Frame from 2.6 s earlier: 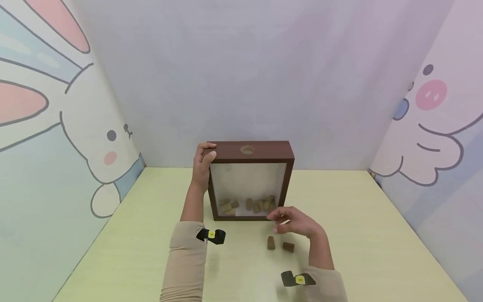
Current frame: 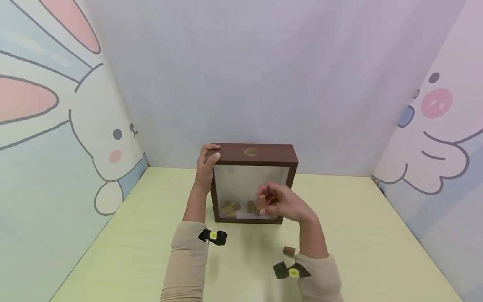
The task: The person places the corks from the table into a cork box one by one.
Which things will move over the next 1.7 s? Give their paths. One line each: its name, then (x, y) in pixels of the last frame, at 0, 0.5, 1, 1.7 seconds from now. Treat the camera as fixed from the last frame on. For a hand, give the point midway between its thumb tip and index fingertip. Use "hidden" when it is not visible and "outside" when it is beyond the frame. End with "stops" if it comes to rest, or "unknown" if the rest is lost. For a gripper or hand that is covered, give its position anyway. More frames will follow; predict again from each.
brown cork: (260, 204) (269, 182) (275, 164) (265, 150)
right hand: (261, 207) (270, 188) (276, 166) (265, 152)

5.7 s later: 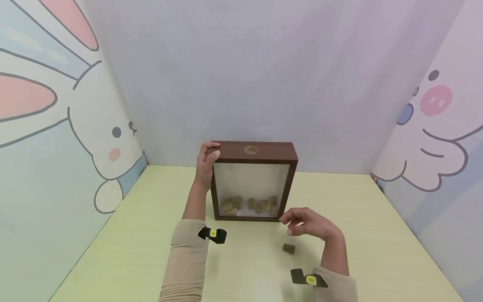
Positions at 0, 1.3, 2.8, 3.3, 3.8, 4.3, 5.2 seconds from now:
brown cork: (289, 248) (288, 247) (284, 201) (282, 184) (283, 166) (275, 146) (254, 143)
right hand: (286, 231) (290, 250) (286, 204) (286, 187) (285, 168) (276, 148) (254, 140)

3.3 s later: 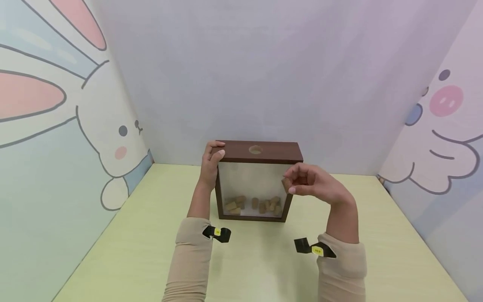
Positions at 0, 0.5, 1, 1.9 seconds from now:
brown cork: (287, 185) (288, 167) (280, 146) (258, 143)
right hand: (290, 187) (290, 169) (281, 148) (259, 140)

